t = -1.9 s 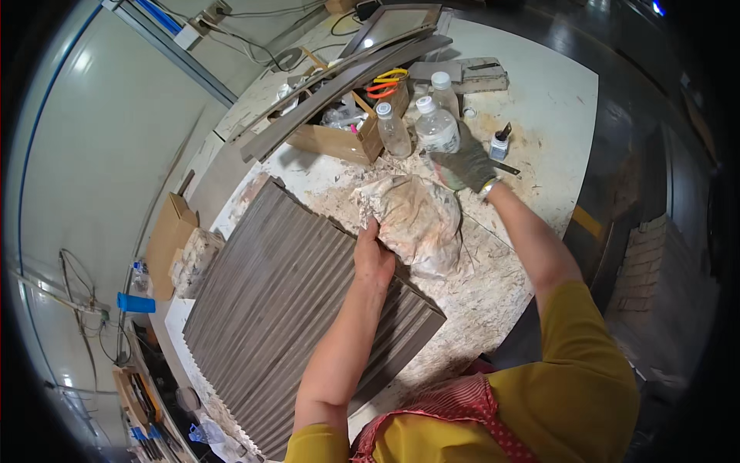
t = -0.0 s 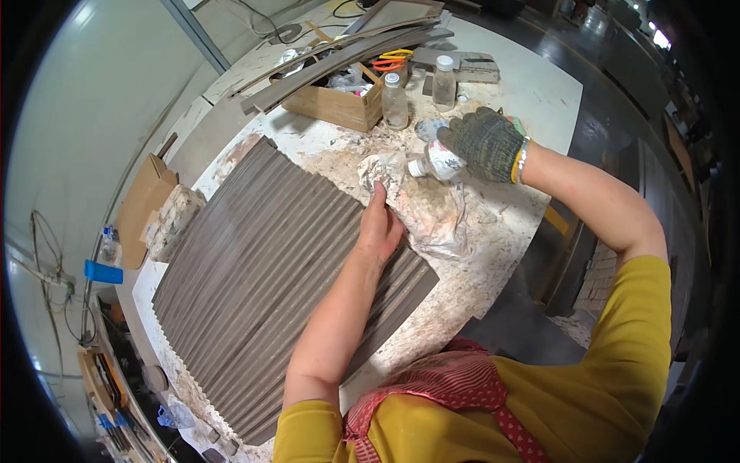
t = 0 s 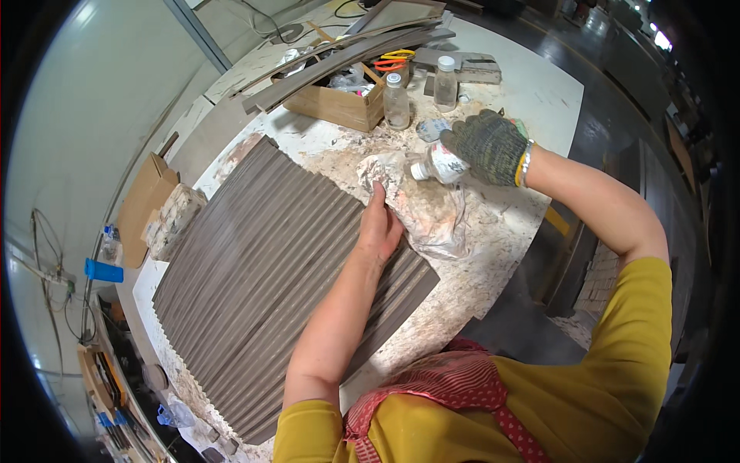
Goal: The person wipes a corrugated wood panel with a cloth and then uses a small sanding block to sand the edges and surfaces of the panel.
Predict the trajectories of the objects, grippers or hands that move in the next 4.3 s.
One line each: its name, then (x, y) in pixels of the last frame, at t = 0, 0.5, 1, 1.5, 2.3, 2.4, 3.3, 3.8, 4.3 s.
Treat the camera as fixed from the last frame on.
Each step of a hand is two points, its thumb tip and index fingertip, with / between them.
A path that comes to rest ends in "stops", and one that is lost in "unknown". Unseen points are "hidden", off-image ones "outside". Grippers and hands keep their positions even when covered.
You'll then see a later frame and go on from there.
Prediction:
stained white cloth: (419, 203) (415, 200) (390, 180) (256, 256) (279, 389) (261, 408) (265, 453) (262, 435) (236, 429)
clear plastic bottle with label: (446, 163) (469, 184) (468, 144) (467, 114) (459, 127) stops
long gray-brown wood strip: (395, 315) (395, 315) (395, 315) (395, 315) (395, 315) (320, 407) (300, 425) (304, 415) (313, 389)
left hand: (378, 180)/(397, 177) (369, 185)/(393, 179) (347, 186)/(373, 171) (206, 289)/(214, 258) (311, 379)/(290, 363) (290, 400)/(266, 384) (251, 452)/(253, 446) (248, 436)/(248, 427) (230, 429)/(221, 423)
right hand: (469, 157)/(454, 140) (487, 194)/(475, 161) (463, 165)/(471, 135) (456, 133)/(475, 111) (383, 253)/(366, 233) (383, 247)/(368, 229) (394, 361)/(360, 349) (389, 342)/(371, 336) (366, 344)/(337, 324)

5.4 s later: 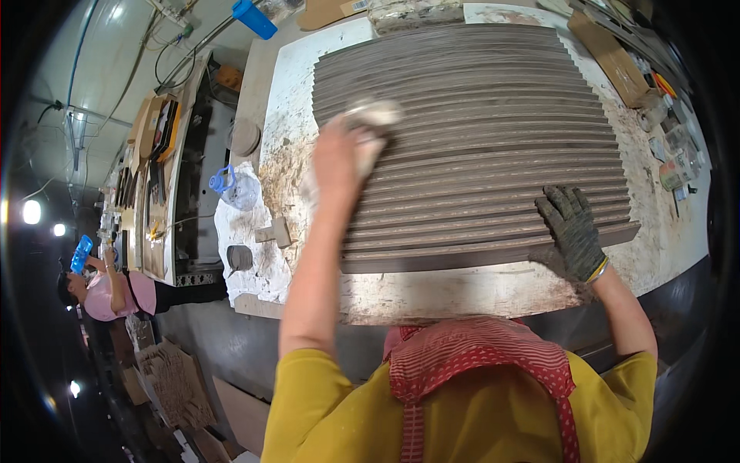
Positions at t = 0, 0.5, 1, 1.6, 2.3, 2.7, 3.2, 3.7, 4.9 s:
stained white cloth: (361, 137) (327, 120) (324, 118) (326, 102) (336, 49) (366, 56) (407, 41) (354, 39) (570, 27)
left hand: (365, 137)/(360, 129) (328, 112)/(321, 108) (323, 123)/(319, 115) (326, 104)/(320, 93) (334, 51)/(332, 43) (380, 69)/(371, 52) (429, 62)/(423, 36) (333, 52)/(343, 50) (359, 62)/(346, 51)
right hand: (539, 251)/(544, 202) (571, 132)/(578, 109) (574, 134)/(579, 110) (575, 137)/(581, 112) (580, 142)/(586, 117) (581, 143)/(586, 117) (580, 142)/(584, 115) (564, 119)/(573, 99) (565, 34)/(566, 38)

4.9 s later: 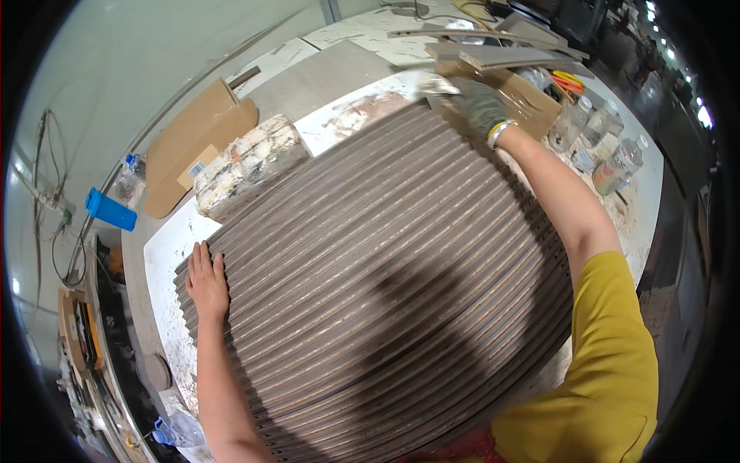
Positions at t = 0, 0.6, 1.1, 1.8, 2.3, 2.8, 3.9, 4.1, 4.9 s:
stained white cloth: (445, 90) (499, 137) (499, 137) (499, 137) (499, 137) hidden hidden hidden hidden
small gray sanding block: outside outside outside outside outside (244, 452) outside outside outside
long gray-brown wood strip: (441, 438) (441, 438) (455, 417) (435, 397) (412, 432) hidden hidden hidden hidden
left hand: (218, 257)/(202, 243) (203, 259)/(185, 244) outside/(267, 462) (286, 461)/(275, 449) outside outside outside outside outside
right hand: (439, 100)/(440, 102) (571, 189)/(566, 165) (588, 246)/(579, 230) (559, 234)/(557, 213) (420, 385)/(412, 366) (259, 459)/(244, 433) outside/(203, 462) outside outside

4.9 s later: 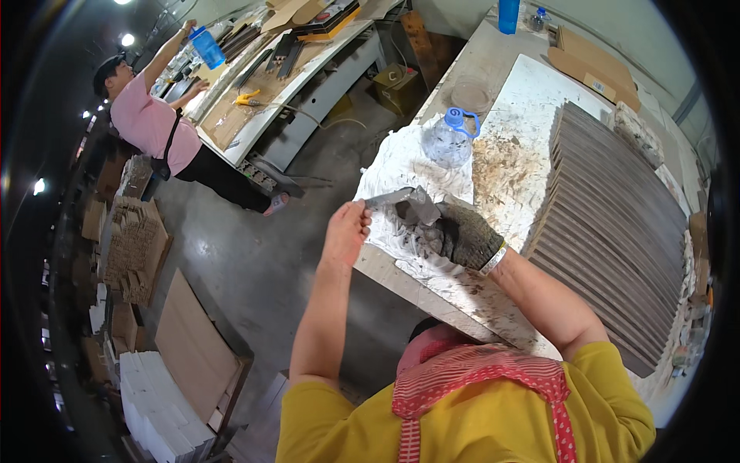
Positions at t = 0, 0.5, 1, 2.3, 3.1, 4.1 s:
flat metal putty scraper: (388, 199) (398, 209) (399, 217) (398, 215) (397, 211) (390, 199)
left hand: (360, 201)/(362, 206) (379, 216)/(380, 220) (385, 237)/(383, 237) (383, 235)/(386, 240) (385, 224)/(386, 229) (378, 211)/(378, 218)

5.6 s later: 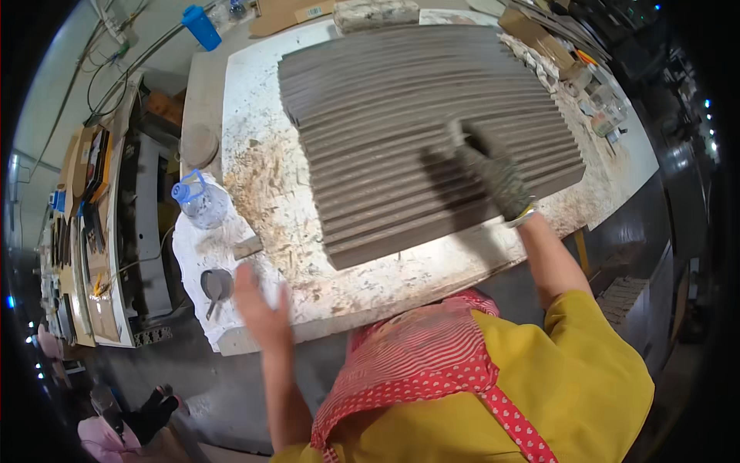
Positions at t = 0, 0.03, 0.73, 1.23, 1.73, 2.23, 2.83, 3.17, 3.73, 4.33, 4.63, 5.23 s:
small gray sanding block: (456, 133) (472, 131) (530, 121) (541, 136) (463, 202) (522, 182) (582, 140) (578, 131) (537, 120) (555, 96) (555, 97) (512, 107)
left hand: (279, 289)/(242, 268) (309, 283)/(270, 255) (408, 248)/(377, 210) unknown
right hand: (444, 146)/(445, 134) (466, 135)/(474, 120) (529, 127)/(525, 131) (548, 144)/(546, 138) (486, 211)/(481, 205) (544, 179)/(537, 166) (586, 148)/(581, 139) (575, 141)/(572, 130) (546, 125)/(545, 124) (556, 102)/(556, 109) (555, 105)/(554, 102) (521, 114)/(522, 100)

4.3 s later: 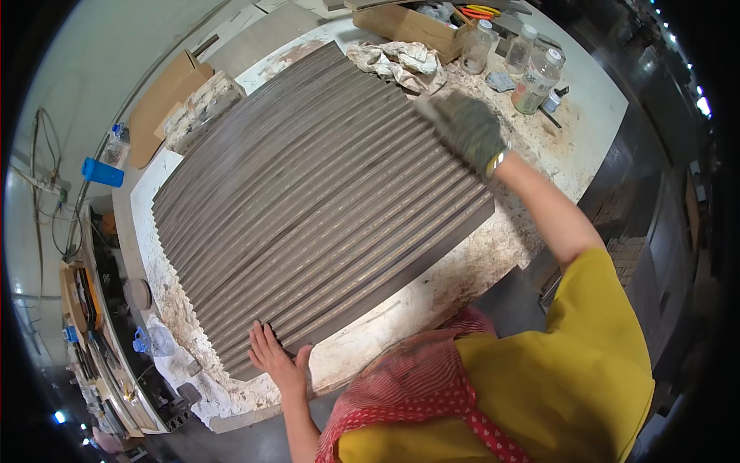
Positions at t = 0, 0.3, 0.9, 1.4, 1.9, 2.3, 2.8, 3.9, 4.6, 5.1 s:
stained white cloth: (399, 65) (399, 65) (399, 65) (399, 65) (399, 65) (389, 55) (386, 50) stops
small gray sanding block: (424, 108) (428, 106) (359, 162) (359, 146) (421, 78) (398, 44) (402, 74) (293, 182) (362, 57) (300, 101)
right hand: (424, 119)/(435, 121) (429, 119)/(431, 112) (373, 167)/(373, 143) (368, 154)/(363, 152) (403, 83)/(406, 78) (394, 39)/(391, 42) (388, 79)/(392, 77) (303, 179)/(298, 174) (356, 58)/(365, 59) (304, 106)/(311, 111)

